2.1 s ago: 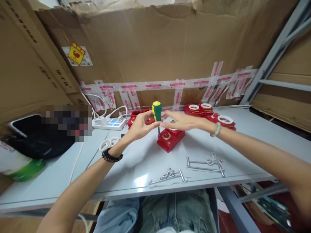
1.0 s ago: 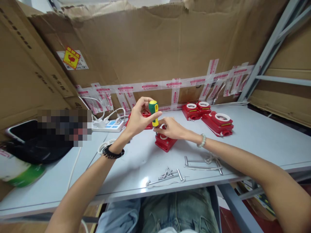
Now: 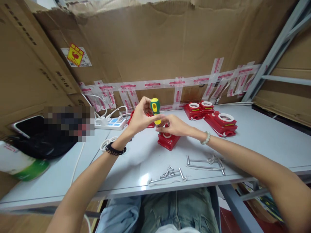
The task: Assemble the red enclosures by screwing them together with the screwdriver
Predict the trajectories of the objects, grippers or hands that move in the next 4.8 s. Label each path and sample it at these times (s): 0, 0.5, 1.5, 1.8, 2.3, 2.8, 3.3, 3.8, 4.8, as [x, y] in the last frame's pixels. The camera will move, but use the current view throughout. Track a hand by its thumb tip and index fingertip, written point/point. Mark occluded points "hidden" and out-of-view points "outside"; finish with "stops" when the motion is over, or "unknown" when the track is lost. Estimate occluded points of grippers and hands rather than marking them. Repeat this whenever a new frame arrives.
green and yellow screwdriver: [156, 114] [156, 113] [154, 113] [156, 112] [157, 112] [164, 104] [173, 104] [176, 120] [172, 121]
left hand: [166, 118]/[154, 107] [164, 118]/[156, 108] [165, 118]/[159, 107] [163, 118]/[160, 109] [161, 118]/[159, 109] [163, 133]/[160, 135] [167, 172]/[162, 172] [167, 142]/[168, 130] [176, 120]/[177, 106]
right hand: [157, 130]/[158, 132] [157, 131]/[158, 131] [156, 128]/[159, 131] [156, 129]/[156, 130] [157, 127]/[158, 128] [160, 119]/[161, 121] [166, 121]/[166, 123] [170, 134]/[170, 135] [168, 137]/[167, 132]

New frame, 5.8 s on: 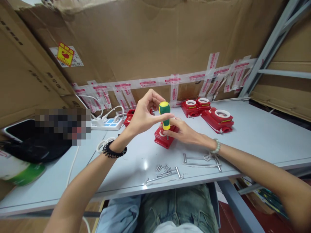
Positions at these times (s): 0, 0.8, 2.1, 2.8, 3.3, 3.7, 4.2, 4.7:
green and yellow screwdriver: [166, 118] [165, 117] [166, 116] [163, 117] [168, 116] [165, 116] [170, 113] [183, 102]
left hand: [174, 118]/[163, 104] [171, 117]/[174, 103] [176, 122]/[168, 109] [172, 116]/[173, 102] [173, 116]/[170, 101] [171, 115]/[167, 104] [164, 136]/[164, 131] [164, 149]/[162, 150]
right hand: [163, 132]/[165, 131] [164, 131]/[163, 132] [162, 130]/[163, 123] [164, 126]/[162, 126] [163, 128]/[163, 123] [163, 129]/[162, 118] [167, 123]/[166, 117] [171, 116]/[175, 108]

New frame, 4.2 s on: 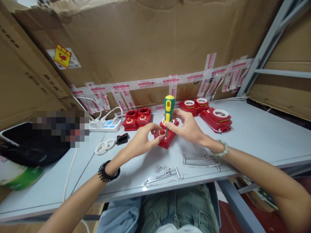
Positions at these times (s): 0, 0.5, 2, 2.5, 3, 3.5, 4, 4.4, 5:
green and yellow screwdriver: [169, 113] [181, 103] [177, 121] [196, 103] [193, 106] [190, 107] [189, 108] [184, 115] [198, 120]
red enclosure cover: [166, 133] [166, 133] [158, 131] [173, 101] [170, 105] [168, 108] [166, 111] [161, 119] [171, 123]
red enclosure base: [166, 144] [166, 144] [161, 147] [161, 145] [159, 143] stops
white plastic ring: [168, 121] [168, 121] [159, 123] [179, 93] [175, 97] [172, 100] [170, 102] [163, 111] [167, 117]
small black plastic insert: hidden hidden hidden [161, 132] [157, 128] [117, 134] [119, 138] stops
left hand: [163, 137]/[163, 131] [163, 150]/[161, 151] [155, 145]/[151, 121] [163, 135]/[159, 118] [163, 130]/[164, 125] [126, 132]/[122, 133] [121, 145]/[120, 147] [124, 148]/[126, 138] [169, 126]/[172, 106]
right hand: [166, 124]/[165, 118] [170, 116]/[173, 108] [171, 138]/[165, 122] [181, 107]/[191, 109] [178, 111]/[188, 109] [176, 113]/[183, 109] [174, 116]/[183, 111] [171, 126]/[173, 110] [174, 136]/[173, 115]

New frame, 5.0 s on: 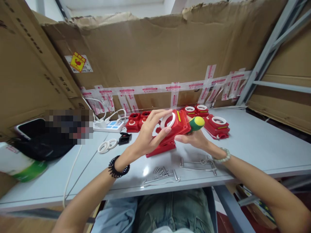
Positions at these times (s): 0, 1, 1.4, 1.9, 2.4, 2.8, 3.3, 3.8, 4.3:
green and yellow screwdriver: [195, 125] [176, 151] [180, 139] [180, 142] [179, 147] [178, 151] [183, 139] [183, 138] [179, 145]
red enclosure cover: [171, 126] [163, 132] [169, 129] [168, 130] [166, 132] [164, 134] [169, 131] [170, 129] [167, 133]
white plastic ring: [168, 120] [155, 137] [162, 129] [161, 130] [159, 134] [156, 135] [162, 129] [162, 127] [155, 131]
left hand: [169, 128]/[173, 111] [159, 121]/[155, 138] [165, 138]/[168, 120] [162, 133]/[164, 119] [159, 123]/[157, 130] [159, 123]/[150, 143] [164, 142]/[165, 120] [163, 138]/[164, 119] [155, 122]/[155, 135]
right hand: [173, 137]/[174, 119] [173, 134]/[160, 132] [175, 132]/[168, 119] [175, 132]/[168, 121] [176, 133]/[165, 126] [173, 136]/[163, 129] [172, 137]/[169, 118] [173, 137]/[170, 117] [175, 135]/[166, 125]

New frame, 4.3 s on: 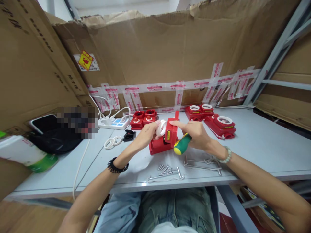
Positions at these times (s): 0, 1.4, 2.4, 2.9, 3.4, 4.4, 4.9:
green and yellow screwdriver: [183, 144] [183, 142] [201, 120] [197, 120] [195, 121] [224, 117] [209, 126]
red enclosure cover: [172, 131] [170, 130] [166, 136] [169, 135] [169, 128] [151, 115] [150, 114]
red enclosure base: [161, 146] [161, 146] [167, 147] [167, 146] [169, 135] [150, 124] [149, 124]
white plastic ring: [161, 128] [105, 144] [108, 145] stops
red enclosure with white ring: [221, 126] [221, 126] [221, 126] [221, 126] [221, 126] [220, 127] [201, 132]
left hand: [160, 120]/[160, 133] [112, 147]/[109, 142] [166, 145]/[168, 124] [167, 141]/[172, 127] [167, 137]/[167, 122] [165, 126]/[161, 114] [163, 138]/[163, 127]
right hand: [179, 133]/[171, 123] [176, 137]/[171, 122] [183, 122]/[184, 108] [183, 122]/[184, 114] [182, 122]/[183, 116] [222, 119]/[227, 121] [205, 129]/[202, 125]

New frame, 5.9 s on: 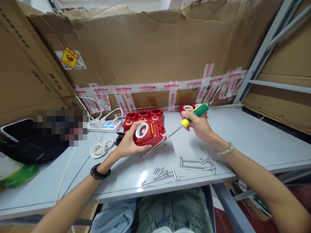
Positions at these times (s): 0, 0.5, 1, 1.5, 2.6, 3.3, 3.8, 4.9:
green and yellow screwdriver: [191, 118] [193, 117] [194, 118] [194, 117] [185, 117] [181, 117] [182, 120] [184, 119]
red enclosure with white ring: [149, 134] [148, 132] [147, 131] [147, 130] [143, 129] [139, 126] [141, 128] [141, 127]
left hand: [151, 145]/[146, 123] [150, 142]/[144, 122] [150, 142]/[144, 121] [150, 142]/[144, 121] [148, 140]/[142, 120] [143, 136]/[138, 117] stops
right hand: [181, 112]/[187, 116] [183, 113]/[189, 118] [183, 114]/[189, 117] [184, 114]/[189, 118] [183, 108]/[190, 114] [182, 120]/[184, 114] [183, 110]/[187, 111] [183, 120]/[186, 107]

